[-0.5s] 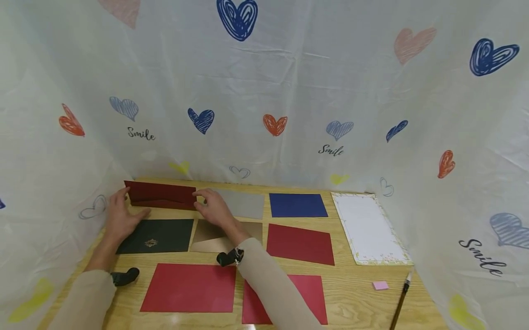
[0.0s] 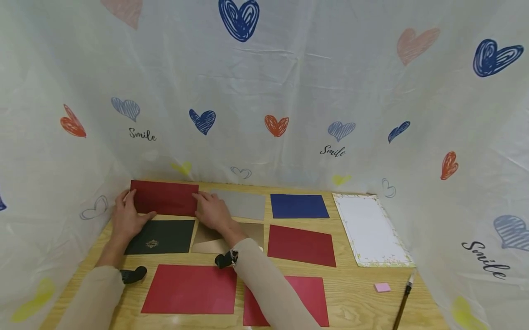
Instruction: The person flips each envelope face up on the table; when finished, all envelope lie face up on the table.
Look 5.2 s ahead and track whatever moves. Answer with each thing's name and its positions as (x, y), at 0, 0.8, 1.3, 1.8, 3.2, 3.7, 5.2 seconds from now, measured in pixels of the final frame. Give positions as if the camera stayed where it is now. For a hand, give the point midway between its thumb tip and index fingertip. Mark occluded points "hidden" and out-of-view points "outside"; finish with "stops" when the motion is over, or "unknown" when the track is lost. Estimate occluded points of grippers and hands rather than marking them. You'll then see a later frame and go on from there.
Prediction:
left hand: (136, 202) (132, 205) (132, 206) (129, 208) (199, 205) (201, 205) (201, 201)
right hand: (189, 204) (191, 208) (190, 211) (187, 213) (258, 209) (259, 214) (260, 215)

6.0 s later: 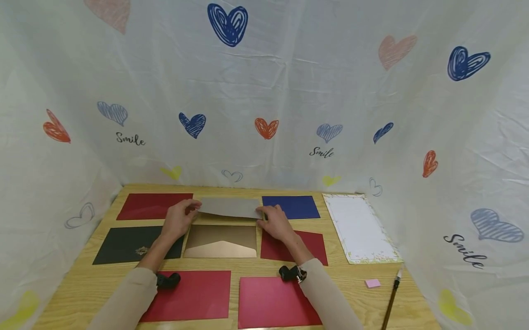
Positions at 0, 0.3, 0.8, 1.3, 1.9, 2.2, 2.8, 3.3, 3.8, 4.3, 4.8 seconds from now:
right hand: (253, 217) (256, 212) (260, 213) (259, 207) (259, 204) (258, 203) (251, 204) (252, 208) stops

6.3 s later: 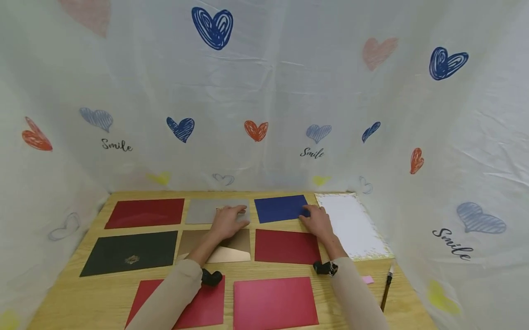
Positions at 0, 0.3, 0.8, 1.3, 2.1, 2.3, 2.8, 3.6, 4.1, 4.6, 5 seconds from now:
left hand: (244, 216) (253, 217) (256, 218) (256, 216) (260, 213) (261, 214) (262, 217) (265, 216) (261, 210) (256, 209) (254, 210)
right hand: (300, 212) (306, 214) (307, 216) (307, 217) (307, 217) (307, 218) (306, 217) (308, 215) (313, 210) (309, 209) (307, 208)

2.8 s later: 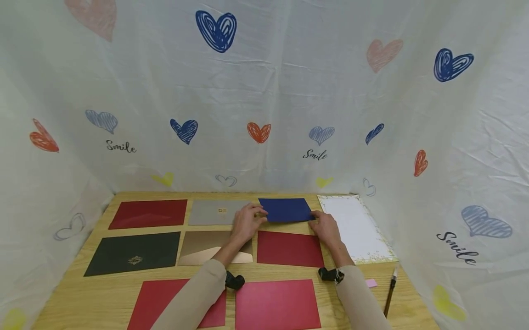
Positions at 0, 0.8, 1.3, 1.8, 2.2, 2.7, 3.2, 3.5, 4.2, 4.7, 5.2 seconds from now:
left hand: (264, 219) (267, 217) (263, 211) (258, 210) (257, 211) (258, 213) (256, 217) (255, 218) (255, 218) (256, 226) (258, 245)
right hand: (308, 219) (311, 216) (315, 211) (312, 211) (309, 210) (307, 213) (304, 215) (303, 217) (302, 219) (312, 224) (315, 250)

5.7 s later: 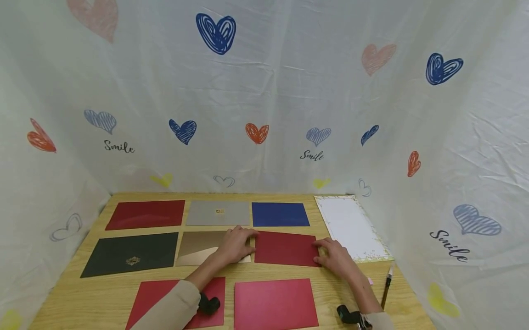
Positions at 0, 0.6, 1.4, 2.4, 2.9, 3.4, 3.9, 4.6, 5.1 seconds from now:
dark red envelope: (287, 248) (287, 247) (290, 247) (287, 237) (289, 233) (287, 236) (287, 241) stops
right hand: (312, 254) (313, 257) (315, 259) (323, 248) (321, 237) (312, 243) (311, 249) stops

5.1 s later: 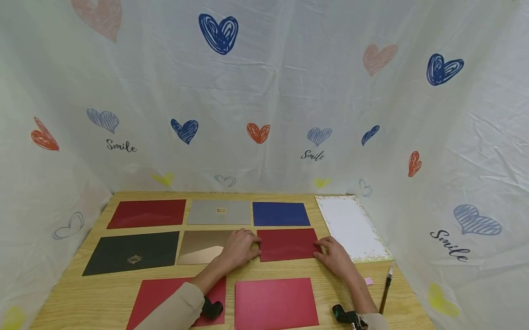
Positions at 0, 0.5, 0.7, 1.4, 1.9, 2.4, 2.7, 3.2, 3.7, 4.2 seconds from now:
left hand: (259, 250) (257, 250) (256, 249) (255, 249) (252, 252) (238, 271) (236, 282) stops
right hand: (313, 251) (311, 251) (310, 251) (309, 252) (312, 251) (310, 267) (308, 276) (302, 279) stops

